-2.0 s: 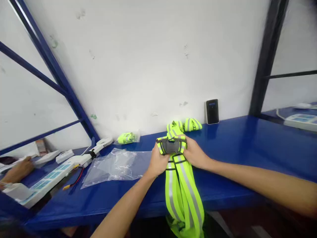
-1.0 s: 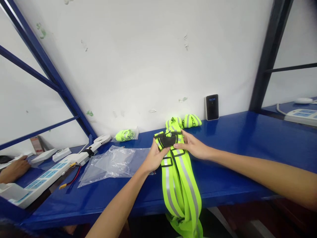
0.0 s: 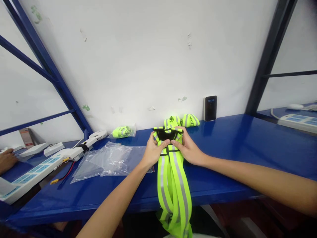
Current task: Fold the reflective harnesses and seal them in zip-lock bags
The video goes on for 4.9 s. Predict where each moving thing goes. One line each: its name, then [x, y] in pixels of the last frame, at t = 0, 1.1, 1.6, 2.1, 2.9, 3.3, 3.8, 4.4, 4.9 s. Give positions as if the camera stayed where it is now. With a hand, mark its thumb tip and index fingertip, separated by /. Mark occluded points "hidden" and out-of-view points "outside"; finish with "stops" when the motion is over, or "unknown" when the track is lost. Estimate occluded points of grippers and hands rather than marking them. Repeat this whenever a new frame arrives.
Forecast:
left hand: [169, 140]/[163, 131] [170, 143]/[169, 140] [164, 140]/[162, 137] [169, 142]/[169, 140] [166, 141]/[165, 137] [167, 141]/[162, 135] [166, 140]/[162, 134] [163, 147]/[157, 133] [169, 144]/[153, 128]
right hand: [173, 140]/[172, 130] [173, 140]/[171, 134] [172, 142]/[169, 133] [175, 142]/[175, 135] [171, 145]/[166, 138] [170, 145]/[169, 134] [173, 138]/[167, 133] [174, 139]/[168, 129] [174, 143]/[171, 125]

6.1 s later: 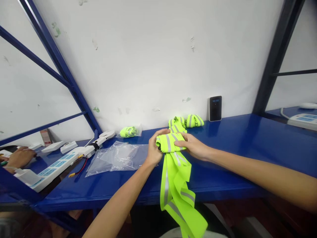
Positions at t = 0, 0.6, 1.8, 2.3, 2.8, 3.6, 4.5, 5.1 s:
neon yellow reflective harness: [174, 165] [175, 150] [169, 152] [173, 143] [170, 145] [173, 146] [176, 144] [182, 137]
left hand: [171, 143]/[167, 131] [178, 148]/[178, 141] [171, 140]/[174, 139] [174, 145]/[172, 136] [168, 141]/[166, 131] [168, 140]/[167, 133] [170, 137]/[175, 138] [176, 150]/[178, 143]
right hand: [174, 144]/[170, 138] [179, 137]/[180, 126] [181, 148]/[172, 140] [177, 143]/[173, 128] [182, 146]/[170, 136] [178, 154]/[170, 154] [177, 146]/[171, 135] [182, 131]/[178, 126]

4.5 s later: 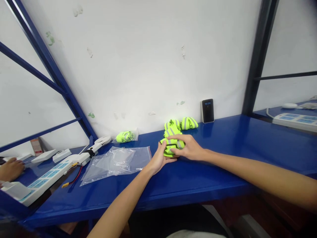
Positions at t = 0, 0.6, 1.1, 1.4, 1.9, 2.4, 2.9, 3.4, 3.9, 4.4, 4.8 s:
neon yellow reflective harness: [172, 147] [177, 140] [176, 147] [173, 147] [175, 149] [176, 150] [178, 153] [179, 146] [180, 138] [178, 142] [176, 142]
clear zip-lock bag: [129, 160] [129, 160] [129, 160] [129, 160] [129, 160] [129, 160] [131, 162] [140, 160] [155, 145] [153, 151] [154, 151]
left hand: [166, 140]/[171, 141] [171, 153]/[174, 146] [179, 155]/[172, 135] [177, 157]/[172, 138] [179, 152]/[171, 140] [182, 154]/[170, 141] [160, 173]/[159, 146] [162, 162]/[155, 143] [182, 149]/[173, 130] [186, 150]/[180, 130] [184, 149]/[181, 131]
right hand: [173, 149]/[166, 139] [177, 134]/[173, 129] [174, 143]/[170, 139] [172, 147]/[167, 132] [172, 140]/[169, 138] [172, 141]/[170, 139] [172, 142]/[171, 141] [175, 137]/[174, 135] [180, 124]/[178, 129] [175, 133]/[175, 132] [175, 134]/[171, 134]

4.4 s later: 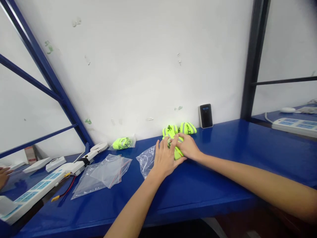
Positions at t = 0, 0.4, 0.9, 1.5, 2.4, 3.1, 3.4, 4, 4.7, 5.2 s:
neon yellow reflective harness: [177, 149] [174, 150] [168, 158] [150, 156] [160, 170] [169, 164] [167, 170] [173, 168] [172, 173] [174, 172]
clear zip-lock bag: [149, 161] [150, 160] [143, 162] [150, 159] [163, 170] [168, 161] [167, 167] [172, 167] [172, 170] [173, 169]
left hand: [185, 158]/[178, 137] [183, 157]/[180, 137] [178, 163]/[176, 145] [173, 158]/[185, 146] [159, 140]/[164, 148] [163, 142]/[166, 144] [158, 141]/[162, 150] [162, 151]/[163, 156] [171, 157]/[169, 151] [168, 153]/[168, 153]
right hand: [174, 139]/[174, 139] [173, 141]/[170, 141] [171, 159]/[167, 152] [174, 159]/[170, 159] [179, 166]/[176, 168] [174, 138]/[176, 138] [172, 148]/[169, 147] [177, 150]/[177, 152] [180, 157]/[176, 155] [184, 157]/[179, 156]

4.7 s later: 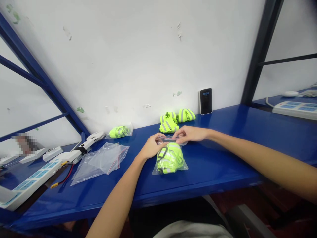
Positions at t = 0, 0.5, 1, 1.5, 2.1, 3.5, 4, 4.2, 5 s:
left hand: [169, 143]/[166, 138] [165, 140]/[165, 140] [167, 138]/[167, 138] [169, 138]/[169, 140] [171, 140]/[170, 141] [169, 139]/[169, 140] [168, 138]/[168, 141] stops
right hand: [178, 143]/[174, 142] [182, 143]/[176, 142] [174, 142]/[173, 142] [176, 142]/[177, 141] [172, 141]/[174, 141] stops

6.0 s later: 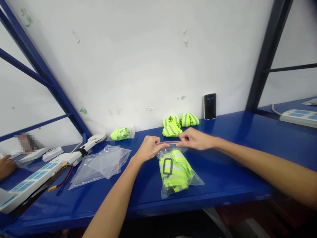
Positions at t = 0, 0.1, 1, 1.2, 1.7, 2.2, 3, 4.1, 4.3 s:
neon yellow reflective harness: [176, 171] [177, 172] [142, 166] [138, 142] [142, 130] stops
clear zip-lock bag: [177, 168] [178, 169] [142, 160] [137, 138] [143, 129] stops
neon yellow reflective harness: [171, 128] [171, 128] [171, 128] [171, 128] [171, 128] [174, 133] [176, 153] [171, 158] [185, 168]
clear zip-lock bag: [111, 161] [111, 161] [111, 161] [111, 161] [109, 161] [130, 163] [133, 167] stops
left hand: [169, 145]/[157, 149] [170, 147]/[155, 150] [137, 136]/[129, 136] [115, 124]/[114, 114] [118, 171]/[124, 158] [147, 151]/[150, 152] [161, 133]/[162, 127] [166, 152]/[171, 134] [170, 147]/[170, 138]
right hand: [178, 146]/[191, 144] [178, 148]/[192, 144] [147, 141]/[161, 138] [127, 113]/[140, 118] [164, 114]/[168, 119] [179, 139]/[174, 131] [182, 157]/[171, 141] [178, 137]/[173, 145] [180, 134]/[175, 142]

